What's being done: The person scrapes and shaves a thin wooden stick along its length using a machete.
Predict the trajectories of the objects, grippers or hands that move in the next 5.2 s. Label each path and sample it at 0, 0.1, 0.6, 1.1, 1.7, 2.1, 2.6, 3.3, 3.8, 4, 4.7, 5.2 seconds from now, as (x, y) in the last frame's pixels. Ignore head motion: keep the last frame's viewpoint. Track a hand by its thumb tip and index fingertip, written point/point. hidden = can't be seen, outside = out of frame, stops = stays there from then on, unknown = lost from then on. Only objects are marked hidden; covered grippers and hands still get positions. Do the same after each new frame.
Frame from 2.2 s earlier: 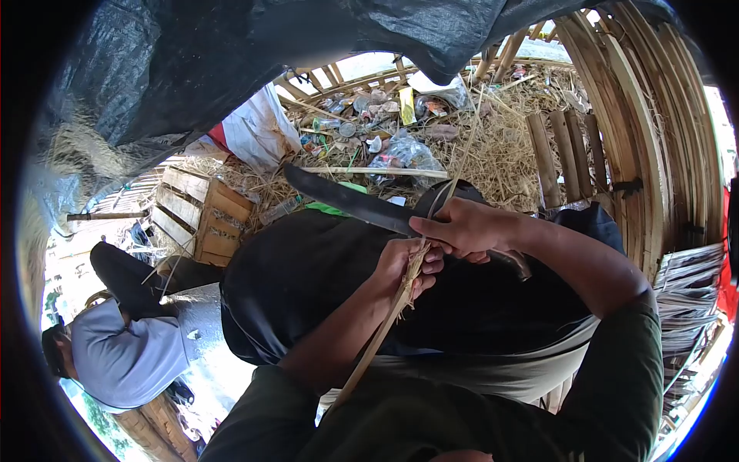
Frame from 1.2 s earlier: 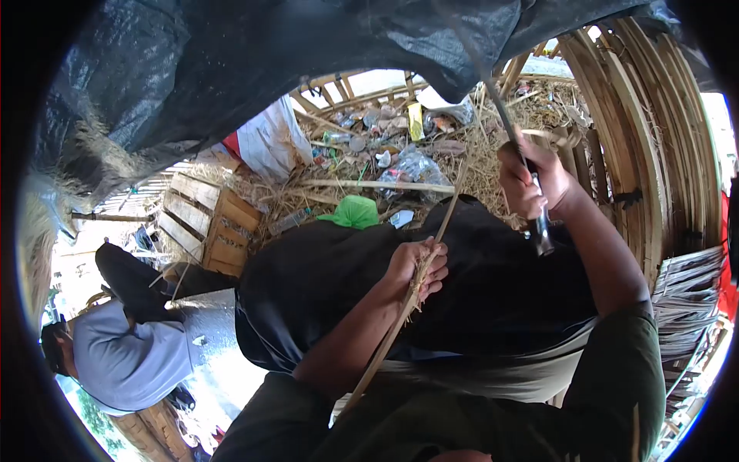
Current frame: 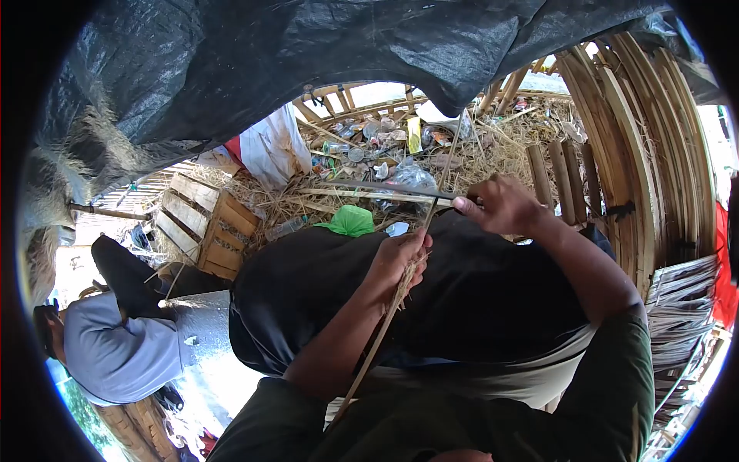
long steel machete: (425, 192) (407, 207) (423, 198) (413, 198) (405, 199) (394, 202) (440, 153) (444, 150) (412, 190) (444, 152) (428, 167) (471, 120)
thin wooden stick: (412, 263) (416, 264) (429, 269) (406, 265) (404, 262) (402, 263) (398, 262) (395, 263) (402, 260) (398, 263) (398, 262) (414, 274)
left hand: (423, 228)/(429, 246) (427, 232)/(430, 252) (435, 257)/(436, 278) (416, 240)/(418, 261) (413, 241)/(413, 265) (412, 244)/(411, 267) (408, 242)/(411, 266) (401, 236)/(405, 260) (412, 238)/(413, 264) (407, 239)/(406, 265) (406, 244)/(406, 270) (420, 252)/(421, 276)
right hand: (467, 207)/(477, 202) (449, 219)/(465, 208) (455, 205)/(481, 207) (455, 204)/(478, 203) (449, 205)/(477, 203) (455, 199)/(479, 194) (470, 172)/(492, 173) (469, 168)/(489, 176) (458, 192)/(479, 191) (472, 171)/(492, 175) (461, 178)/(483, 181) (485, 144)/(497, 165)

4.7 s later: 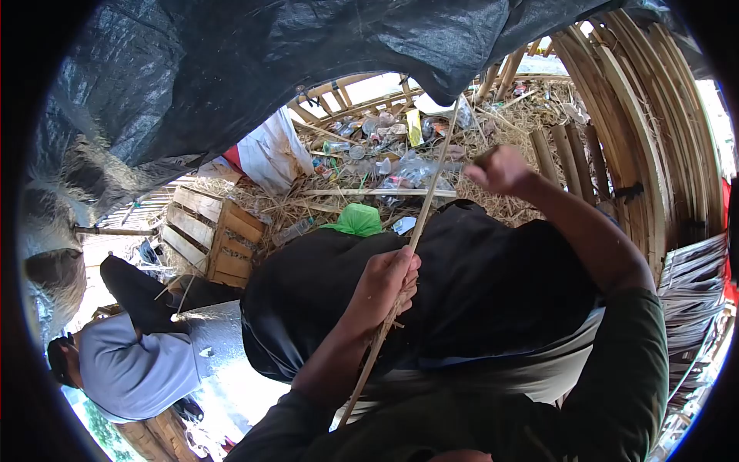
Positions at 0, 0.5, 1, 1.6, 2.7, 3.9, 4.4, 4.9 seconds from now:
long steel machete: (430, 162) (470, 110) (462, 147) (447, 197) (415, 211) (398, 222) (420, 182) (393, 222)
thin wooden stick: (405, 266) (422, 277) (438, 268) (423, 287) (412, 271) (404, 275) (399, 275) (411, 274)
left hand: (412, 247)/(413, 273) (426, 254)/(429, 278) (431, 240)/(446, 269) (436, 252)/(437, 266) (427, 239)/(429, 258) (414, 246)/(421, 268) (413, 246)/(417, 264) (424, 249)/(427, 267)
right hand: (465, 171)/(487, 173) (487, 134)/(501, 154) (468, 184)/(469, 195) (495, 223)/(506, 211) (466, 210)/(494, 202) (450, 219)/(485, 207) (457, 198)/(487, 190) (454, 218)/(483, 204)

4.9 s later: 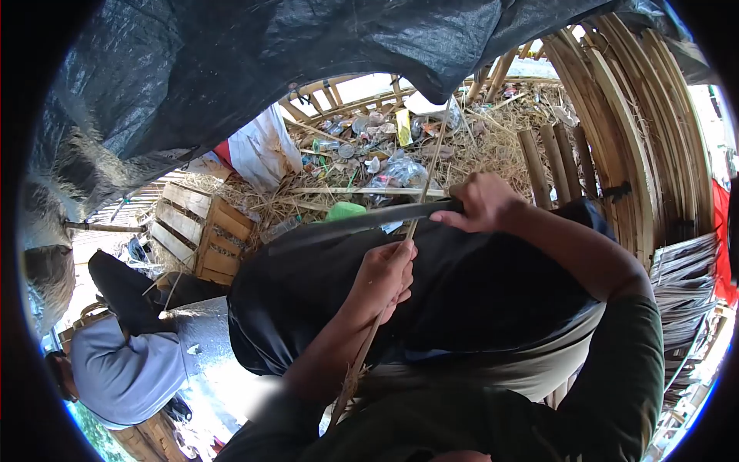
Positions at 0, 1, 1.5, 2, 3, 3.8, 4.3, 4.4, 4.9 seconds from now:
long steel machete: (381, 216) (411, 190) (443, 132) (444, 153) (489, 120) (483, 126) (450, 143) (457, 145) (474, 160)
thin wooden stick: (398, 266) (403, 270) (404, 270) (411, 276) (422, 273) (378, 329) (412, 312) (472, 317) (511, 330)
left hand: (411, 241)/(414, 259) (414, 246)/(419, 265) (415, 245)/(419, 266) (422, 253)/(425, 274) (429, 259)/(432, 282) (383, 305)/(391, 321) (365, 212)/(401, 243) (402, 213)/(435, 252) (532, 265)/(553, 303)
right hand: (442, 212)/(471, 199) (452, 191)/(480, 186) (473, 156)/(498, 157) (483, 161)/(508, 158) (513, 135)/(538, 141) (505, 143)/(531, 155) (527, 199)/(526, 192) (525, 197)/(526, 189) (518, 195)/(528, 187)

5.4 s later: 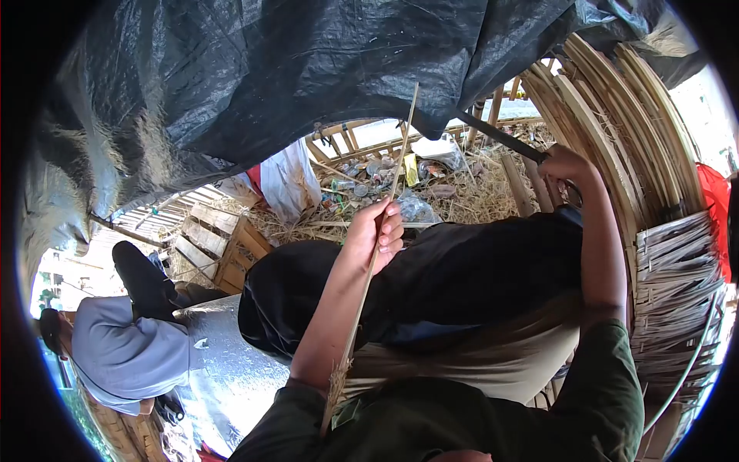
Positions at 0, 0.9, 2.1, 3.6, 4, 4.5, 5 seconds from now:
long steel machete: (515, 143) (400, 186) (417, 182) (426, 152) (420, 153) (398, 192) (378, 201)
thin wooden stick: (373, 259) (383, 252) (391, 252) hidden (384, 241) (382, 245) (376, 246)
left hand: (389, 195)/(390, 212) (394, 204)/(399, 215) (401, 219)/(408, 231) unknown
right hand: (542, 172)/(547, 174) (440, 204)/(447, 190) (449, 192)/(459, 190) (445, 167)/(465, 172) (443, 164)/(461, 167) (432, 186)/(447, 183) (420, 195)/(439, 187)

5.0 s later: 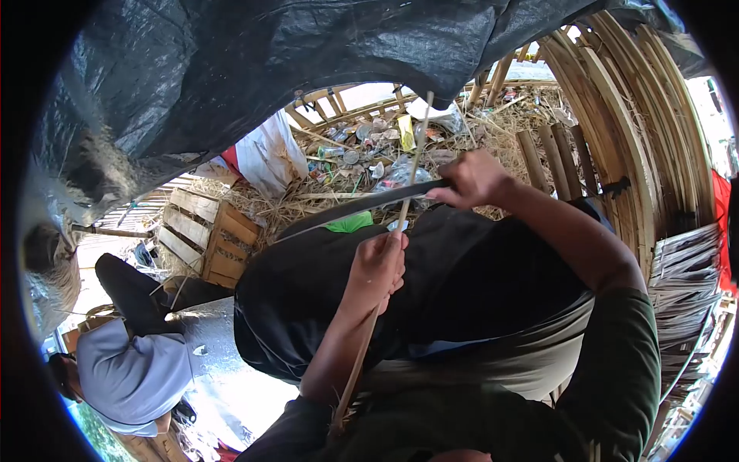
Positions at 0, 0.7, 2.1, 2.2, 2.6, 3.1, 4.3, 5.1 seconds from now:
long steel machete: (381, 199) (416, 165) (447, 118) (432, 151) (441, 137) (468, 112) (506, 151) (393, 202)
thin wooden stick: (386, 268) (399, 269) (403, 272) (398, 273) (399, 268) (412, 270) (375, 278) (407, 277)
left hand: (398, 232)/(407, 248) (412, 238)/(417, 257) (415, 245)/(420, 268) (410, 245)/(416, 267) (411, 242)/(416, 263) (424, 246)/(427, 264) (388, 214)/(387, 237) (421, 226)/(427, 234)
right hand: (435, 193)/(457, 180) (457, 166)/(478, 159) (478, 135)/(496, 139) (474, 149)/(491, 146) (474, 146)/(490, 145) (488, 128)/(509, 137) (564, 174)/(574, 179) (433, 208)/(451, 211)

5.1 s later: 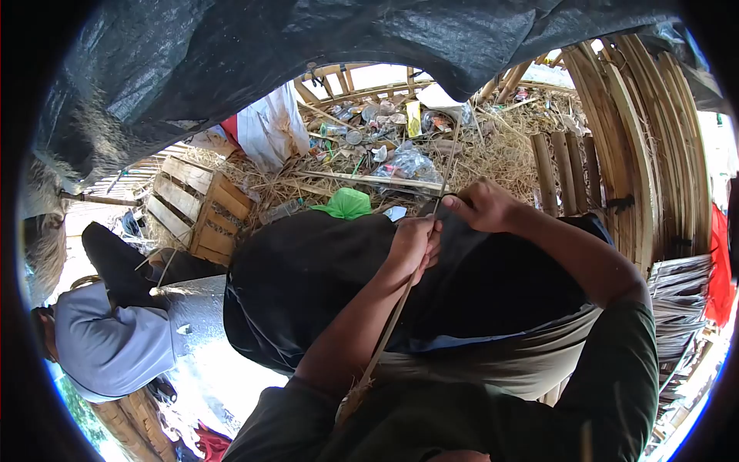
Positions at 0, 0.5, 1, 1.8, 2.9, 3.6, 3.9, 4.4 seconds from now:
long steel machete: (406, 192) (391, 228) (464, 160) (470, 128) (457, 134) (429, 144) (436, 140) (426, 144)
thin wooden stick: (416, 271) (413, 277) (431, 285) (428, 275) (420, 272) (413, 270) (409, 269) (405, 266)
left hand: (435, 220)/(441, 229) (429, 233)/(433, 246) (449, 237)/(456, 249) (446, 224)/(450, 248) (440, 223)/(444, 241) (432, 221)/(439, 243) (426, 219)/(435, 241) (422, 224)/(430, 242)
right hand: (448, 202)/(465, 208) (440, 230)/(456, 222) (481, 180)/(503, 189) (492, 148)/(508, 164) (487, 153)/(503, 161) (465, 166)/(485, 176) stops

